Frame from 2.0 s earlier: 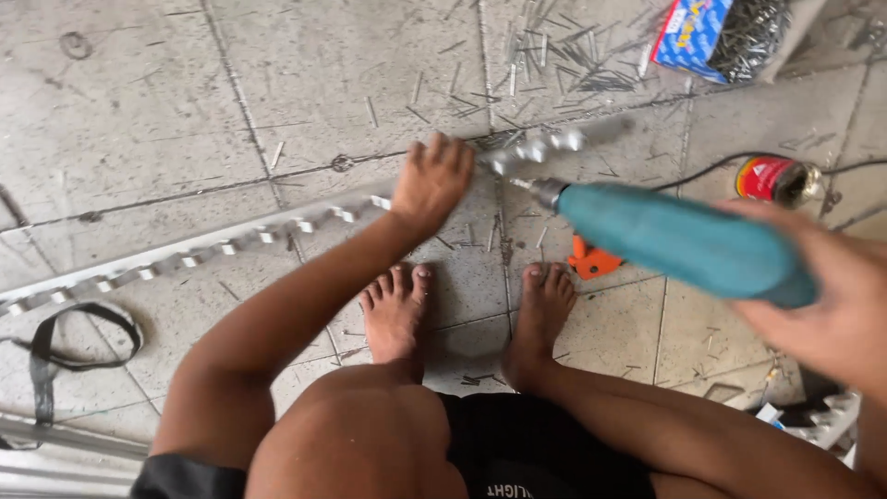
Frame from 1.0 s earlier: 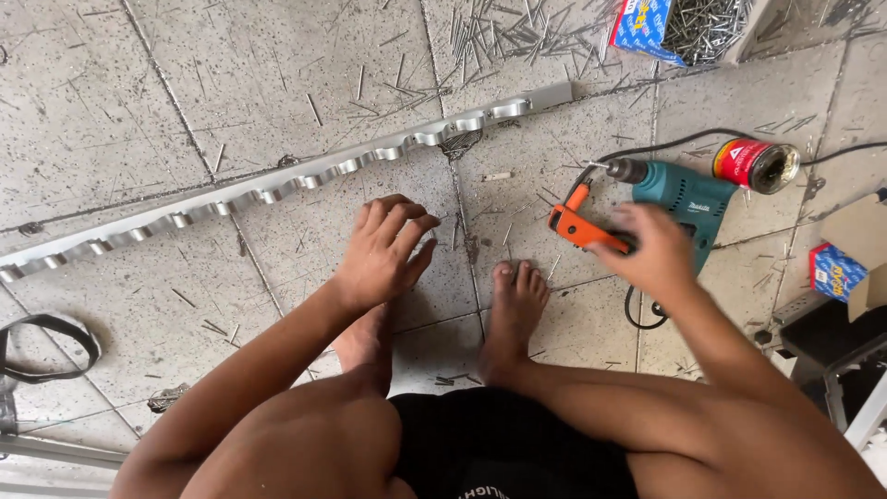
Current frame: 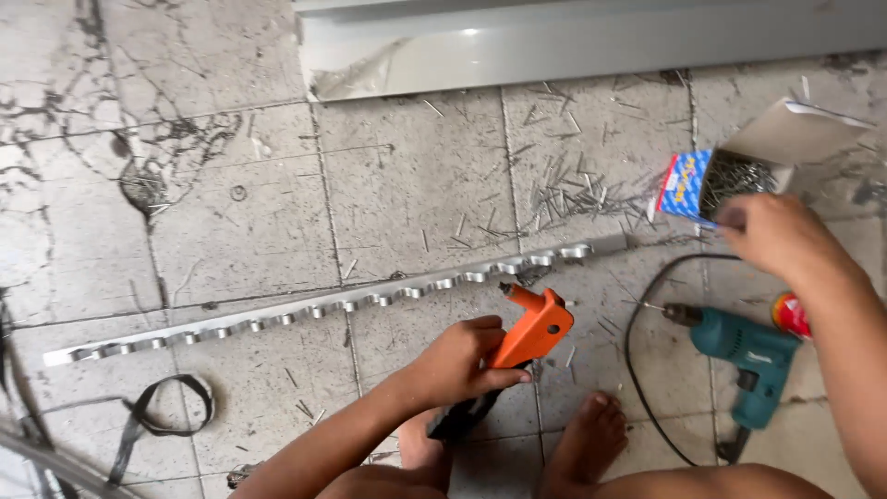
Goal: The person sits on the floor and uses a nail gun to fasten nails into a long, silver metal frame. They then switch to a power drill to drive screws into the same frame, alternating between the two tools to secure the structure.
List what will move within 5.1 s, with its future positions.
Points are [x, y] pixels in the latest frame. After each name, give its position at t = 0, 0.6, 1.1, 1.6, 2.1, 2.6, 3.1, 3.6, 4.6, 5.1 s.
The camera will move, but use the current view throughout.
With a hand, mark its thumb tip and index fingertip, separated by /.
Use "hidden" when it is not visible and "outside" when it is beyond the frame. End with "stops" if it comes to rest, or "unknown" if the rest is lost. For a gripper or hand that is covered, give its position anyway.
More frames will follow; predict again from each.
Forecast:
orange hand rivet gun: [510, 349] [541, 395] [529, 379] [514, 370] [488, 376] [512, 371] [500, 368] [566, 303] [532, 324] [515, 303]
small silver rivet: hidden hidden hidden hidden [608, 275] [572, 303] [550, 298] [619, 240] hidden hidden
left hand: [528, 383]/[495, 367] [541, 395]/[514, 374] [534, 371]/[505, 356] [529, 366]/[502, 353] [500, 383]/[473, 372] [526, 369]/[501, 359] [517, 359]/[494, 355] [568, 317]/[539, 300] [502, 335]/[495, 303] [506, 319]/[496, 289]
right hand: [712, 235]/[705, 219] [719, 197]/[715, 181] [776, 227]/[771, 219] [730, 213]/[732, 201] [610, 287]/[605, 270] [574, 305]/[556, 284] [553, 329]/[531, 289] [560, 294]/[565, 288] [593, 356]/[580, 348] [585, 355]/[575, 343]

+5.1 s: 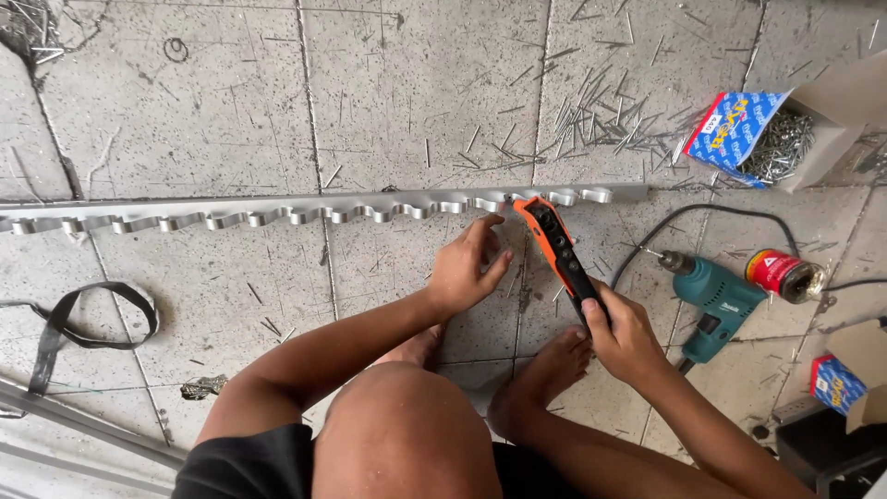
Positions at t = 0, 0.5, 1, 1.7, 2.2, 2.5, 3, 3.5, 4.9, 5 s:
orange hand rivet gun: [563, 258] [551, 265] [563, 278] [563, 250] [561, 251] [565, 273] [562, 265] [554, 252] [537, 268] [541, 272]
left hand: [508, 256]/[500, 222] [533, 211]/[568, 228] [523, 205]/[566, 242] [515, 183]/[561, 215] [516, 187]/[561, 221] [533, 200]/[569, 240] [538, 197]/[569, 238] [518, 189]/[562, 226] [483, 191]/[529, 229] [482, 190]/[530, 227]
right hand: [589, 302]/[575, 287] [549, 322]/[561, 304] [590, 344]/[594, 315] [569, 301]/[580, 303] [559, 304]/[581, 313] [566, 317]/[582, 313] [589, 342]/[588, 339] [568, 312]/[583, 321] [538, 365]/[576, 301] [555, 369]/[589, 286]

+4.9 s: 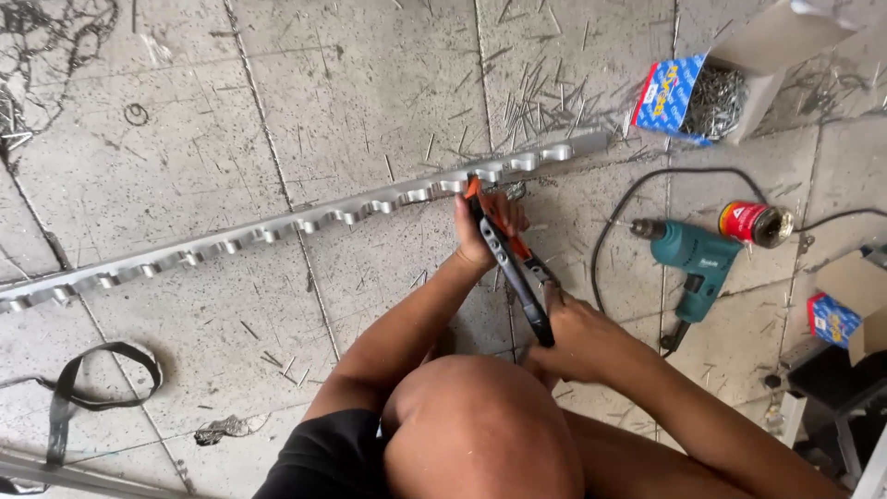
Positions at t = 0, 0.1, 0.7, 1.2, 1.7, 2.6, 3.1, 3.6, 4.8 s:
orange hand rivet gun: [510, 258] [515, 261] [512, 244] [508, 223] [516, 234] [519, 219] [521, 222] [542, 233] [544, 237]
left hand: [446, 195]/[497, 224] [445, 195]/[498, 221] [452, 203]/[501, 225] [465, 200]/[513, 219] [464, 187]/[509, 213] [504, 153]/[519, 183] [512, 152]/[521, 183] [518, 155]/[528, 179] [510, 155]/[540, 192]
right hand: [527, 350]/[554, 282] [542, 350]/[561, 265] [541, 320]/[555, 275] [536, 273]/[547, 252] [539, 296]/[555, 261] [529, 265]/[549, 276] [528, 280]/[546, 282] [571, 308]/[582, 300] [546, 287]/[565, 293]

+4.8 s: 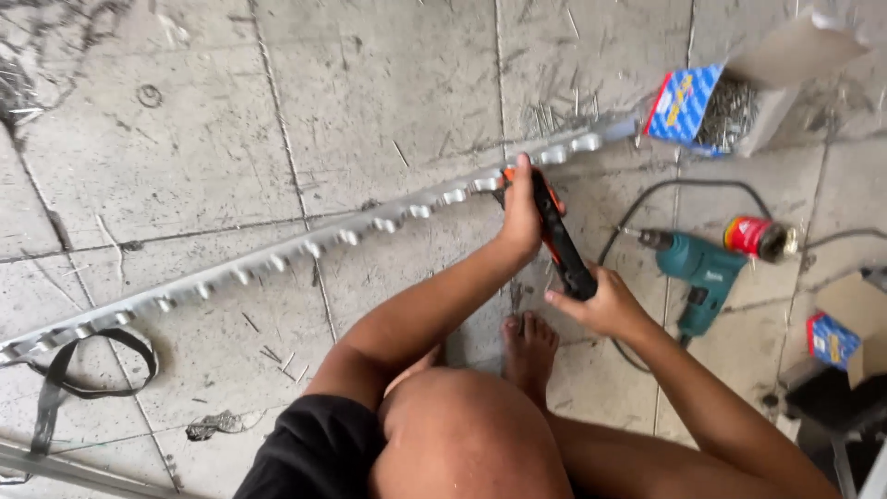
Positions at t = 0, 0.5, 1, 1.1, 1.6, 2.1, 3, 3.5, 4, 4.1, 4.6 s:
teal power drill: [700, 266] [700, 266] [700, 266] [700, 266] [701, 267] [707, 273] [609, 256] [573, 268] [557, 274] [556, 273] [556, 256]
orange hand rivet gun: [556, 233] [602, 246] [582, 301] [572, 292] stops
long silver metal frame with wavy strip: [330, 236] [330, 236] [356, 218] [354, 221] [355, 242] [358, 229] [349, 231] stops
left hand: [522, 150]/[549, 189] [524, 259]/[511, 234] [454, 210]/[439, 182] [454, 215]/[443, 173] [458, 218]/[465, 192] [468, 211]/[474, 185] [462, 204]/[474, 189] stops
right hand: [551, 285]/[570, 292] [597, 297]/[615, 314] [604, 330]/[623, 312] [651, 309]/[676, 290] [706, 284]/[708, 289] [716, 307]/[760, 263] [651, 290]/[653, 233] [648, 317]/[601, 252] [625, 297]/[564, 267] [627, 298]/[563, 264] [639, 312]/[572, 232]

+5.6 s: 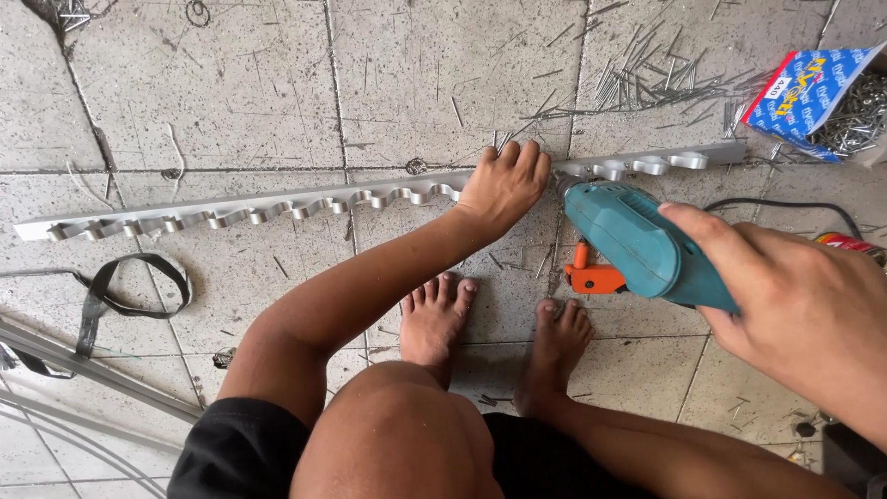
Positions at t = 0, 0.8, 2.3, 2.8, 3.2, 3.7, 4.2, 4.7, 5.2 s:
teal power drill: [644, 245] [823, 302] [755, 317] stops
orange hand rivet gun: [599, 277] [599, 277] [691, 323] [655, 300] [657, 277] [551, 280] [540, 277] [554, 282] [641, 282]
long silver metal frame with wavy strip: [388, 191] [388, 153] [381, 84] stops
small silver rivet: hidden hidden hidden hidden hidden hidden hidden [709, 302] [626, 166]
left hand: [521, 177]/[534, 163] [501, 157]/[548, 123] [446, 310]/[459, 276] [542, 330]/[550, 265] [593, 257]/[573, 233] [522, 297]/[537, 271] [543, 251]/[542, 263] [550, 270]/[550, 270] [652, 282]/[606, 238]
right hand: [715, 304]/[672, 212] [825, 363]/[814, 357] [632, 347]/[628, 349] [598, 330]/[619, 337] [702, 349]/[665, 325] [811, 127]/[807, 113] [842, 160]/[851, 148] [715, 299]/[722, 271] [654, 294]/[700, 180]

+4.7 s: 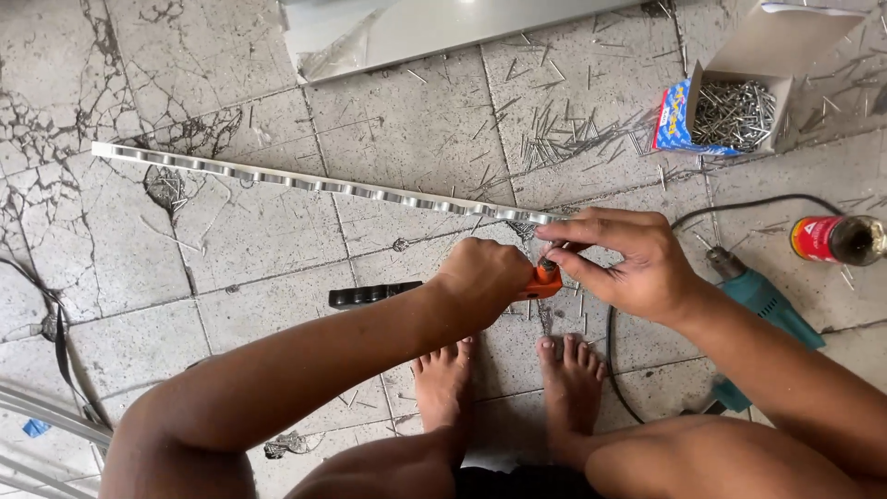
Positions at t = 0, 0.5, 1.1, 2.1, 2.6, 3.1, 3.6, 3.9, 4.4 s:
orange hand rivet gun: [478, 287] [497, 251] [540, 213] [541, 250] [543, 244] [553, 245] [562, 250] [560, 241] [566, 249]
small silver rivet: [549, 255] [490, 189] [481, 150] hidden hidden hidden hidden hidden hidden
left hand: [501, 292]/[498, 291] [539, 264]/[505, 244] [584, 221]/[558, 206] [475, 260]/[484, 223] [476, 259]/[491, 224] [513, 272]/[499, 224] [548, 199]/[577, 236] [529, 190]/[570, 233] [534, 191]/[571, 233]
right hand: [558, 254]/[540, 229] [549, 275]/[546, 185] [494, 307]/[501, 301] [576, 282]/[584, 309] [576, 269]/[595, 290] [570, 295]/[597, 301] [594, 308]/[611, 302] [587, 296]/[605, 301] [577, 310]/[609, 296]

